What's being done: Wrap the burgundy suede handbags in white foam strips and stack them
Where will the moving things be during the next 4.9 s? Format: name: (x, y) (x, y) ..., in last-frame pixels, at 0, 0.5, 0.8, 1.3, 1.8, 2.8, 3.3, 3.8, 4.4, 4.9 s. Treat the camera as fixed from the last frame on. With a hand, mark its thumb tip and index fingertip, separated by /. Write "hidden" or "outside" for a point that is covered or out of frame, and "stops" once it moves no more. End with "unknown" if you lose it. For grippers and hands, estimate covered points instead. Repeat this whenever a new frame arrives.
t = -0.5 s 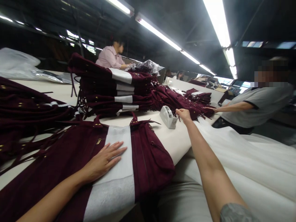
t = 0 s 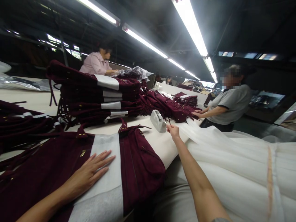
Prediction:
piece of clear tape: (166, 125) (168, 131) (160, 137) (107, 189) (112, 195) (116, 203) (107, 192) (111, 194) stops
piece of clear tape: hidden hidden hidden hidden hidden hidden hidden hidden (164, 116) (167, 130)
right hand: (166, 123)/(166, 128) (169, 130)/(169, 133) (158, 136)/(158, 138) (98, 190)/(104, 195) (102, 194)/(108, 202) outside (104, 205)/(99, 192) (164, 117)/(164, 119) (163, 115)/(164, 116) (167, 129)/(168, 131)

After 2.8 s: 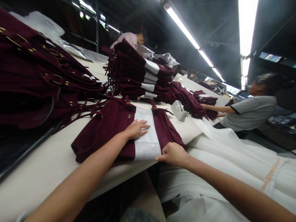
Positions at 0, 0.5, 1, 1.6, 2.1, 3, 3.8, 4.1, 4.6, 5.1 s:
piece of clear tape: (155, 150) (150, 142) (152, 144) stops
piece of clear tape: hidden hidden hidden (187, 107) (186, 119) (142, 140) (142, 141) (143, 144) (140, 143) (139, 146)
right hand: (155, 156)/(164, 161) (153, 146)/(148, 140) (188, 108)/(187, 110) (187, 106)/(188, 107) (188, 118)/(188, 120) (140, 137)/(142, 140) (140, 142)/(142, 137) (144, 149)/(145, 141) (141, 149)/(138, 138) (182, 134)/(180, 129)

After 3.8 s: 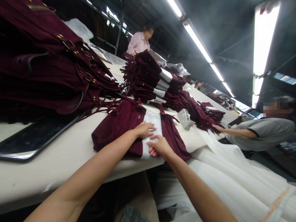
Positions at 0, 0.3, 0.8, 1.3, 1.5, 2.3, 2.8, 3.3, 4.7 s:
piece of clear tape: (158, 146) (158, 146) (158, 146) (158, 146) (158, 146) (157, 141) (158, 143) (157, 145) (151, 144)
left hand: (153, 134)/(156, 130) (154, 134)/(156, 130) (153, 134)/(156, 130) (154, 134)/(155, 129) (150, 138)/(151, 134) (117, 121)/(114, 124) (110, 127)/(109, 126) (117, 130)/(123, 126) (119, 113)/(115, 112)
right hand: (148, 143)/(150, 139) (151, 150)/(152, 142) (149, 149)/(147, 138) (188, 141)/(186, 136) (185, 146)/(182, 141) (185, 138)/(182, 142) (180, 140)/(183, 135) (179, 140)/(175, 135) (175, 123)/(175, 120)

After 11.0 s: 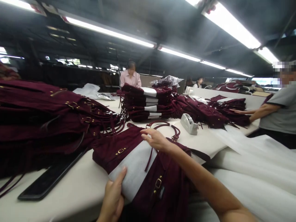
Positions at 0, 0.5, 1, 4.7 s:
burgundy suede handbag with white foam band: (138, 166) (140, 163) (141, 164) (149, 175)
right hand: (142, 136)/(138, 133) (168, 141)/(162, 135) (166, 138)/(163, 135) (188, 161)/(189, 168)

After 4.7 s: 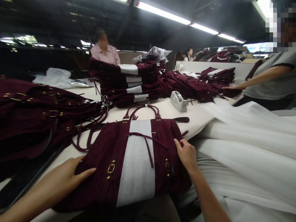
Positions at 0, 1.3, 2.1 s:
burgundy suede handbag with white foam band: (138, 160) (140, 132) (136, 135)
right hand: (176, 140)/(178, 146) (174, 116)/(174, 115) (177, 128)/(169, 124)

